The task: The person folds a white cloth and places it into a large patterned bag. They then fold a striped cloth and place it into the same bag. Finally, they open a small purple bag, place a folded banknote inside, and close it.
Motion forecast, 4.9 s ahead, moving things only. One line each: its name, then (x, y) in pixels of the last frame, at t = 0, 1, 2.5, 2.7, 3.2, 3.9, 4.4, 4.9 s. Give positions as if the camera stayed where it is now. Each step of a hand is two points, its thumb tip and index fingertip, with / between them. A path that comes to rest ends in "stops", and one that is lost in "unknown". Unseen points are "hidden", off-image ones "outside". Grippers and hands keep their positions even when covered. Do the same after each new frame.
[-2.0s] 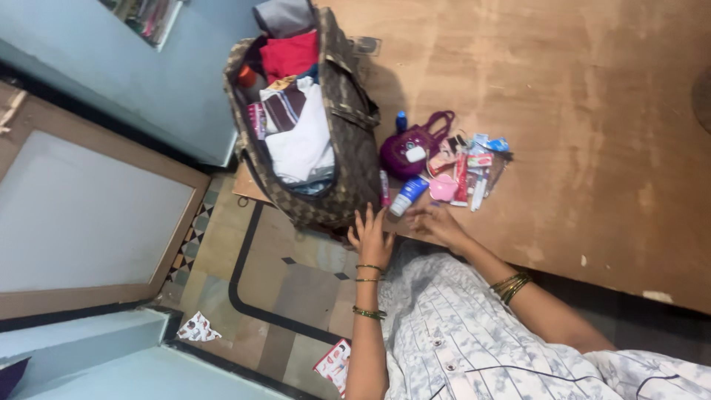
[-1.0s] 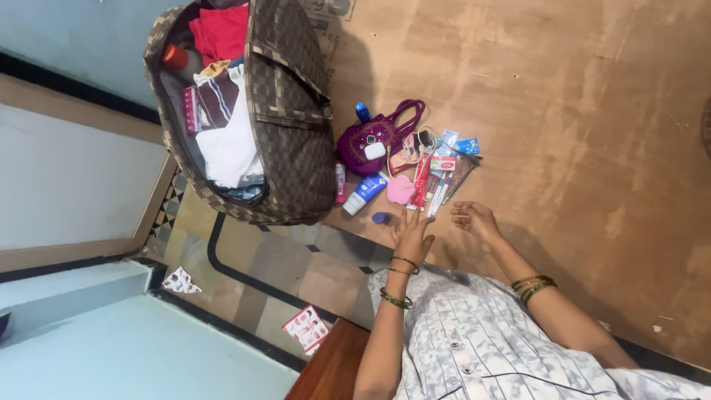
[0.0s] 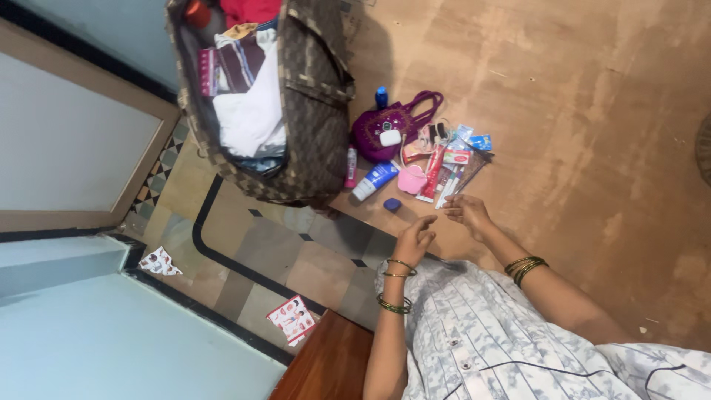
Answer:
small purple embroidered bag: (383, 133) (383, 133) (383, 133) (384, 126) (402, 116) (518, 181) (495, 189) (484, 192)
white earbuds case: (390, 138) (389, 139) (482, 93) (479, 100) stops
left hand: (433, 234)/(434, 217) (392, 204)/(387, 195) (447, 166)/(444, 161) (453, 172)/(448, 167) (454, 183)/(449, 176) (444, 192)/(440, 187) (456, 195)/(448, 186) (461, 196)/(445, 182)
right hand: (456, 198)/(447, 199) (405, 142)/(395, 129) (441, 103)/(435, 87) (400, 124)/(403, 108) (412, 102)/(409, 94) (498, 151)/(489, 156) (540, 189)/(533, 183) (461, 183)/(454, 174)

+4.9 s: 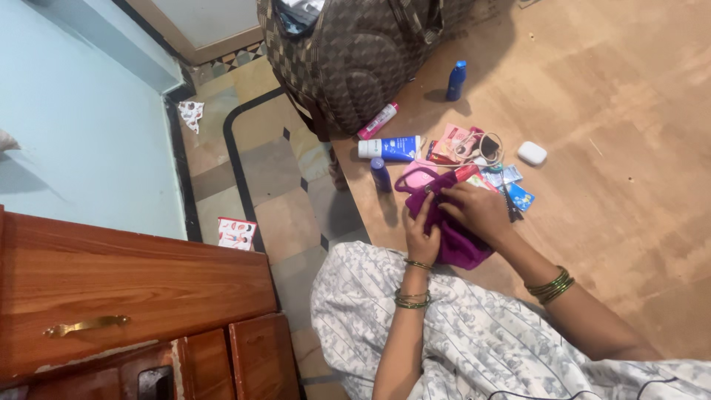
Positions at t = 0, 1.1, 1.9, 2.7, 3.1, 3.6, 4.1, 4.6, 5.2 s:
small purple embroidered bag: (453, 228) (461, 230) (463, 243) stops
flat brown patterned packet: (492, 208) (492, 208) hidden hidden hidden (475, 220) (480, 222) (485, 219) (506, 193)
left hand: (434, 224)/(430, 193) (453, 209)/(427, 183) (440, 228)/(405, 203) (427, 228)/(401, 210) (422, 235)/(399, 210) (415, 242)/(403, 216) (424, 238)/(419, 226) (423, 238)/(428, 224) (428, 239)/(430, 222)
right hand: (443, 206)/(444, 192) (498, 261)/(493, 252) (459, 177)/(460, 165) (462, 197)/(463, 181) (466, 200)/(468, 197) (478, 230)/(481, 223) (479, 231)/(484, 218) (480, 227)/(480, 219) (502, 196)/(496, 191)

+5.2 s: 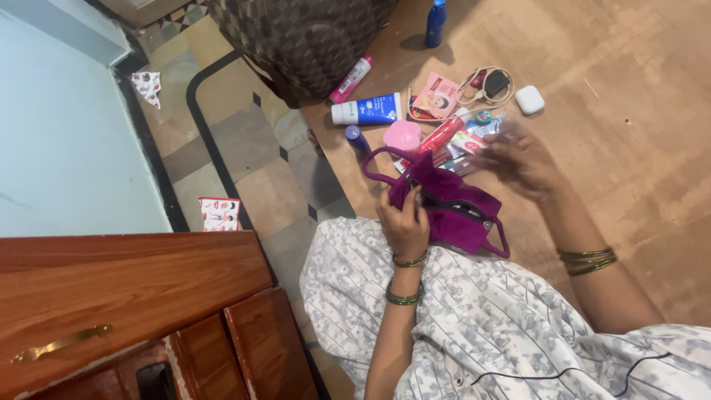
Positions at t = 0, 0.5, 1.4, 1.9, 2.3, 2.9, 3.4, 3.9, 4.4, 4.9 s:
small purple embroidered bag: (448, 206) (446, 214) (447, 208) (448, 200) (432, 201) (425, 203) (431, 200) (425, 199) stops
left hand: (416, 204)/(416, 186) (415, 216)/(414, 181) (419, 211)/(409, 180) (435, 205)/(443, 194) (462, 202)/(467, 186) (453, 201)/(449, 196) (445, 230)/(439, 211) (441, 201)/(440, 196) (446, 209)/(448, 194) (446, 207)/(449, 190)
right hand: (493, 147)/(487, 141) (444, 197)/(439, 191) (449, 195)/(439, 187) (473, 202)/(483, 175) (475, 190)/(472, 177) (461, 194)/(459, 173) (468, 178)/(477, 165) (463, 203)/(468, 187) (466, 208)/(473, 205) (458, 206)/(461, 200)

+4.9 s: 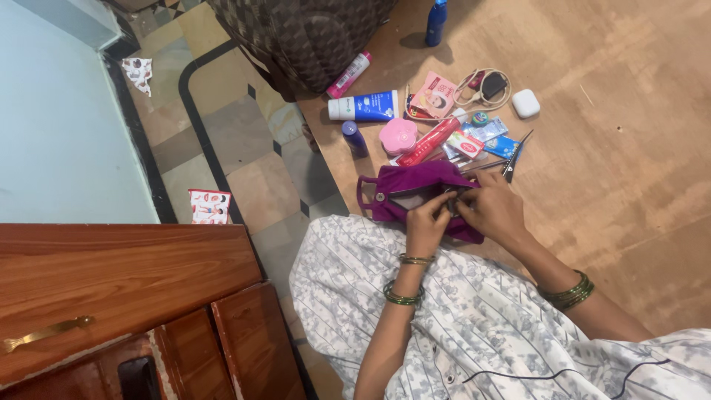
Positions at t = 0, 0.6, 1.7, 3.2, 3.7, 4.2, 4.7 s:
small purple embroidered bag: (427, 198) (413, 215) stops
folded greenish banknotes: hidden (409, 177) (374, 160) (368, 163) (373, 165) (366, 163) (368, 159)
left hand: (446, 207)/(450, 190) (379, 187)/(390, 177) (356, 172)/(357, 170) (374, 176)/(361, 164) (363, 176)/(364, 169) (353, 177)/(362, 168) (376, 179)/(368, 165)
right hand: (458, 207)/(461, 201) (431, 173)/(423, 171) (390, 166)/(374, 137) (392, 173)/(383, 164) (398, 166)/(388, 164) (380, 198)/(373, 163) (391, 186)/(383, 159)

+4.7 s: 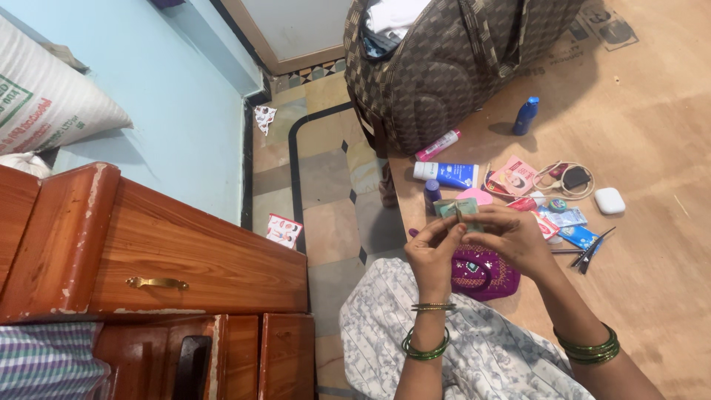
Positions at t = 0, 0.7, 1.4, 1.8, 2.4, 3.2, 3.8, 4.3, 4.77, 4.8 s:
small purple embroidered bag: (481, 272) (481, 272) (481, 272) (467, 263) (485, 263) (507, 248) (516, 272) (514, 269) (518, 264) (517, 264)
folded greenish banknotes: (455, 211) (468, 215) (459, 223) (471, 220) (528, 250) (530, 243) (505, 250) (502, 242) stops
left hand: (461, 227)/(456, 215) (441, 231)/(422, 212) (447, 225)/(433, 206) (423, 244)/(419, 241) (500, 272)/(522, 257) (508, 232)/(525, 223) (489, 251)/(495, 240) (492, 248)/(491, 231) stops
right hand: (468, 239)/(466, 216) (495, 222)/(495, 201) (474, 230)/(470, 222) (474, 222)/(468, 211) (533, 256)/(534, 248) (532, 248)/(537, 244) (520, 250)/(518, 234) (512, 243)/(519, 234) (509, 249)/(513, 243) (509, 249)/(513, 243)

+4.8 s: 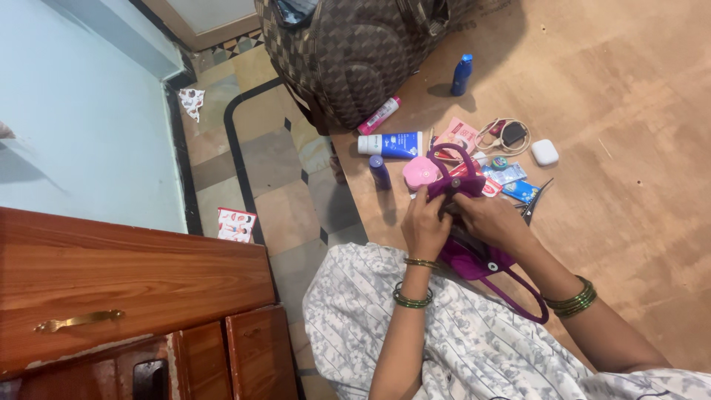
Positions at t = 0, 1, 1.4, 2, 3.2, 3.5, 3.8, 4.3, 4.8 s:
small purple embroidered bag: (467, 229) (451, 219) (449, 216) (443, 218) (438, 205) (443, 210) (463, 220) (452, 239) (462, 245)
bright blue sachet: (521, 192) (521, 192) (521, 192) (521, 192) (521, 192) (521, 192) (521, 192) (521, 192) (515, 175)
left hand: (445, 214)/(443, 196) (440, 197)/(418, 186) (426, 203)/(421, 199) (419, 204)/(415, 199) (418, 181)/(406, 196) (432, 188)/(430, 182) (439, 207)/(434, 208) (448, 213)/(441, 204) (444, 236)/(454, 220)
right hand: (460, 212)/(463, 206) (448, 202)/(443, 190) (440, 210)/(434, 184) (434, 202)/(430, 193) (432, 239)/(432, 233) (462, 218)/(465, 208) (503, 210)/(487, 188) (485, 220)/(472, 207) (501, 170)/(501, 167)

